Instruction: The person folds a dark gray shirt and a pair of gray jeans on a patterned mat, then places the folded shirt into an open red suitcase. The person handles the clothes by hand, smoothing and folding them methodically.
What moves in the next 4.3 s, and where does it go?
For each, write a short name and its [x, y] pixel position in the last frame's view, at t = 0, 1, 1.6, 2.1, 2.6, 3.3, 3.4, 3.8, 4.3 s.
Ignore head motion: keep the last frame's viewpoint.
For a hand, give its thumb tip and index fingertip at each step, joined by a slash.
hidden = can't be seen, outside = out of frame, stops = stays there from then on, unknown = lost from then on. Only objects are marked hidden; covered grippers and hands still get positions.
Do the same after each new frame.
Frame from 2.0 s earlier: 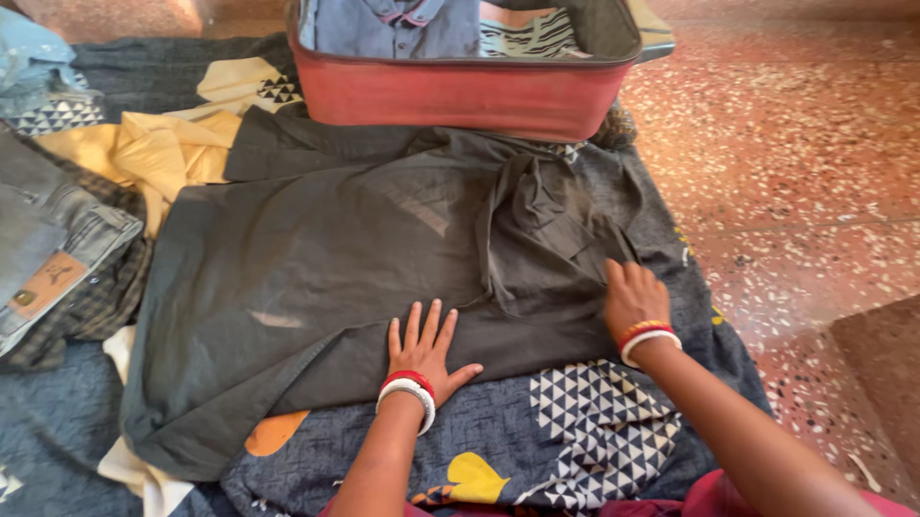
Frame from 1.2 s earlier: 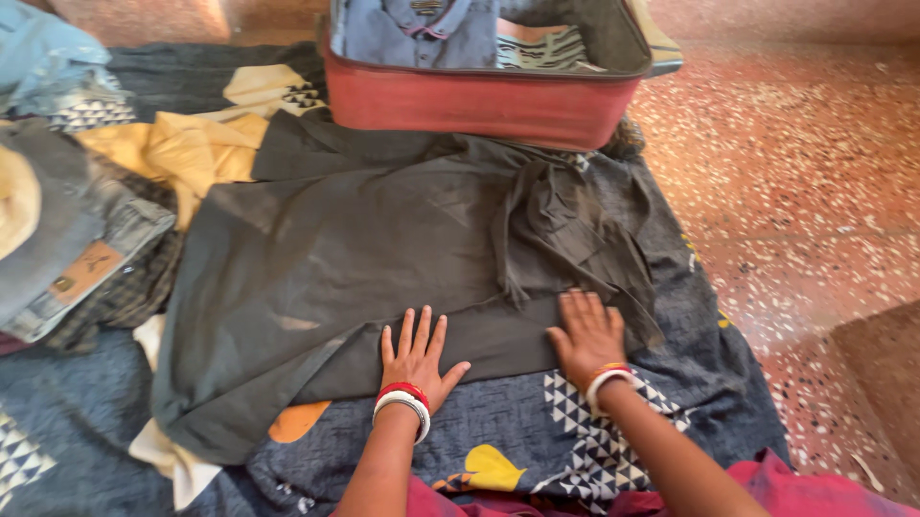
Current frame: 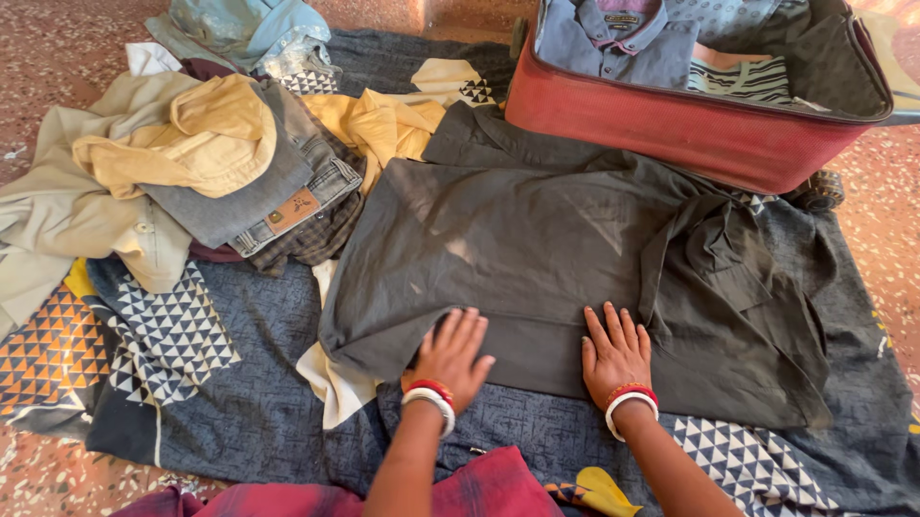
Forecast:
dark gray long-sleeved shirt: [568, 280] [573, 275] [561, 276] [563, 286] [559, 275] [559, 264] [556, 263] [562, 265] [567, 267]
left hand: [489, 358]/[480, 315] [328, 326]/[315, 321] [331, 355]/[321, 349] [321, 329]/[323, 322] [356, 346]/[353, 338] [369, 289]/[364, 285] [361, 295]/[358, 289] [402, 360]/[409, 328] [322, 309]/[334, 295]
right hand: [587, 340]/[590, 308] [582, 341]/[586, 308] [547, 400]/[560, 357] [549, 406]/[556, 364] [566, 405]/[554, 358] [550, 392]/[541, 343] [549, 390]/[540, 342] [549, 389]/[541, 340] [628, 392]/[614, 340]

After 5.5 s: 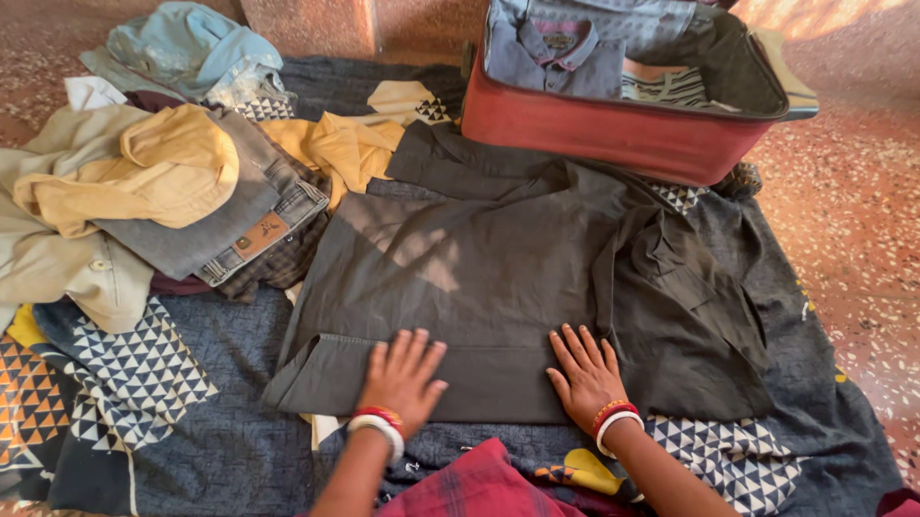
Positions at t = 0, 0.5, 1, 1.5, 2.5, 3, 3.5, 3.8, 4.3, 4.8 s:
dark gray long-sleeved shirt: [520, 287] [521, 288] [514, 294] [510, 301] [507, 301] [511, 306] [509, 304] [508, 308] [563, 339] [562, 356]
left hand: [441, 384]/[437, 342] [386, 334]/[357, 304] [543, 367]/[538, 328] [549, 368]/[537, 327] [548, 367]/[539, 325] [546, 369]/[535, 328] [548, 371]/[536, 329] [532, 382]/[524, 338] [538, 322]/[524, 238] [530, 288]/[531, 323]
right hand: [551, 372]/[554, 332] [549, 370]/[554, 331] [553, 370]/[553, 330] [641, 352]/[664, 318] [741, 336]/[770, 322] [612, 340]/[635, 307] [673, 306]/[702, 297] [673, 256]/[676, 244] [571, 309]/[557, 304] [574, 318]/[565, 310]

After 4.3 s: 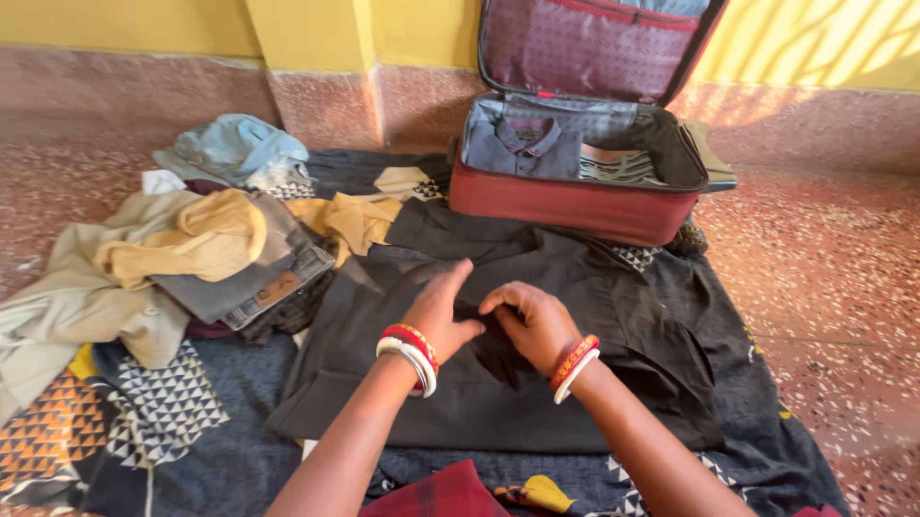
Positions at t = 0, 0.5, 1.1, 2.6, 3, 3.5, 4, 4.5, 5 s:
dark gray long-sleeved shirt: [496, 337] [495, 351] [501, 350] [495, 331] [500, 326] [486, 321] [480, 322] [478, 328] [490, 321]
left hand: [480, 328]/[467, 262] [469, 298]/[477, 331] [449, 269]/[443, 278] [399, 275]/[401, 271] [381, 293]/[382, 287] [373, 367]/[360, 370] [340, 359]/[334, 354] [329, 376]/[317, 367] [465, 372]/[446, 336]
right hand: [496, 310]/[485, 306] [498, 316]/[491, 310] [568, 343]/[541, 303] [645, 333]/[647, 329] [644, 348]/[644, 346] [604, 374]/[596, 359] [566, 395]/[562, 382] [544, 388]/[556, 376] [558, 383]/[562, 346]

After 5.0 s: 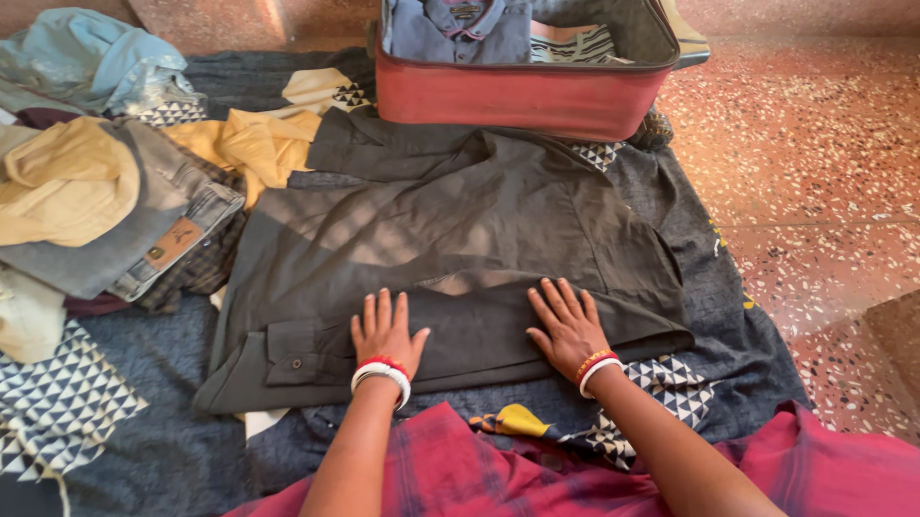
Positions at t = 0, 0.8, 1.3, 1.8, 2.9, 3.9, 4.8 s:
dark gray long-sleeved shirt: [448, 270] [442, 282] [437, 284] [442, 280] [436, 284] [444, 266] [450, 267]
left hand: [426, 330]/[400, 292] [506, 295]/[492, 287] [490, 268]/[485, 259] [501, 255]/[504, 251] [533, 321]/[511, 269] [517, 317]/[506, 275] [326, 303]/[296, 281]
right hand: [530, 331]/[533, 289] [563, 300]/[571, 269] [563, 301]/[570, 269] [559, 301]/[570, 268] [566, 308]/[572, 275] [516, 294]/[515, 264] [511, 297]/[511, 266]

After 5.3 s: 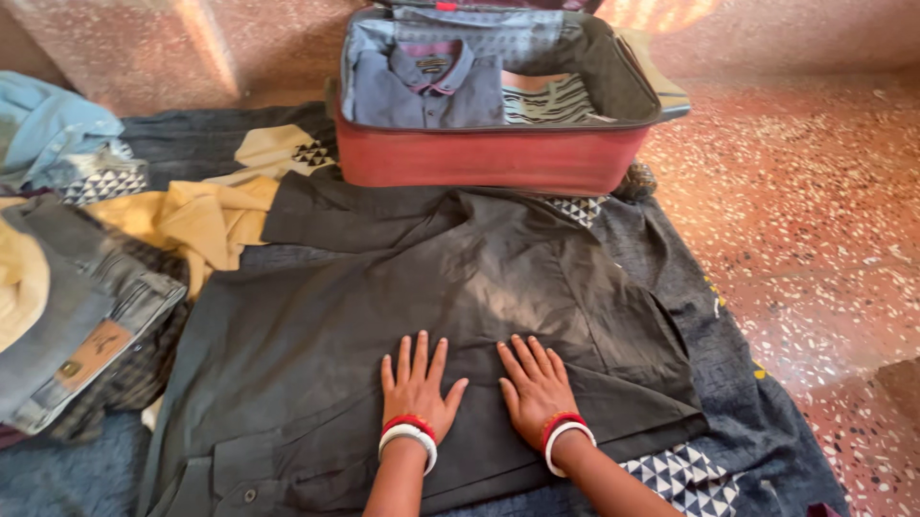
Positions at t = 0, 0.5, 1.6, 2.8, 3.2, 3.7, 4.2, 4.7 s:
dark gray long-sleeved shirt: [431, 352] [438, 352] [438, 326] [436, 335] [423, 334] [433, 321] [435, 330] [453, 374]
left hand: [463, 382]/[441, 340] [458, 383]/[439, 339] [508, 341]/[494, 303] [397, 293]/[385, 277] [361, 279]/[360, 247] [375, 284]/[384, 259] [362, 270]/[370, 259] [345, 359]/[353, 349]
right hand: [502, 382]/[503, 343] [510, 351]/[512, 323] [548, 275]/[558, 245] [552, 287]/[559, 273] [535, 261]/[538, 258] [559, 226]/[559, 219] [590, 226]/[592, 222] [609, 296]/[611, 288]

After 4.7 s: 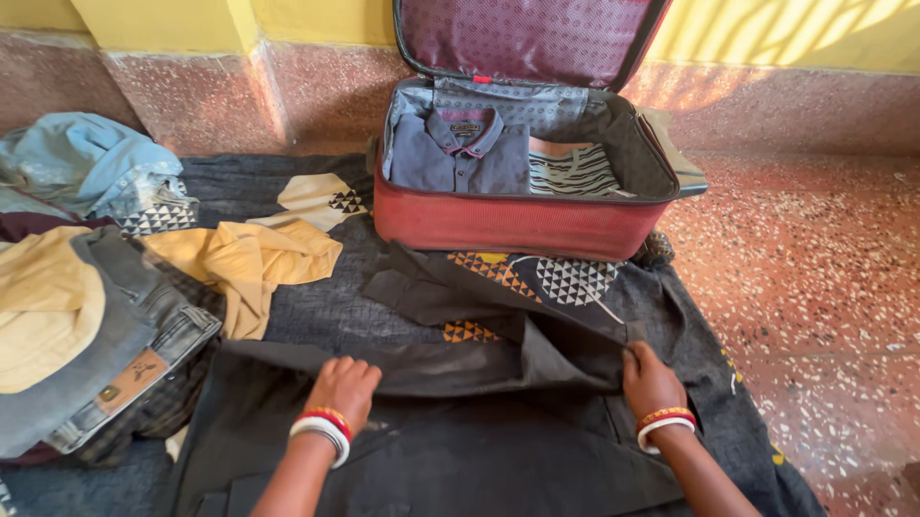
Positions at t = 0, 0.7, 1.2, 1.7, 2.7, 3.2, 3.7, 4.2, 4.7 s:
dark gray long-sleeved shirt: [467, 416] [440, 424] [456, 436] [453, 433] [450, 427] [453, 424] [446, 429] [447, 421] [440, 426]
left hand: [363, 391]/[372, 382] [288, 379]/[289, 363] [249, 373]/[238, 372] [229, 402]/[225, 402] [314, 344]/[301, 339] [361, 391]/[345, 359] [369, 383]/[348, 354] [458, 409]/[439, 362] [461, 414]/[436, 365]
right hand: [625, 351]/[628, 343] [516, 401]/[502, 373] [507, 398]/[501, 384] [464, 418]/[464, 390] [448, 412]/[445, 377] [456, 405]/[457, 370] [452, 402]/[456, 365] [460, 383]/[456, 345] [520, 278]/[511, 272]

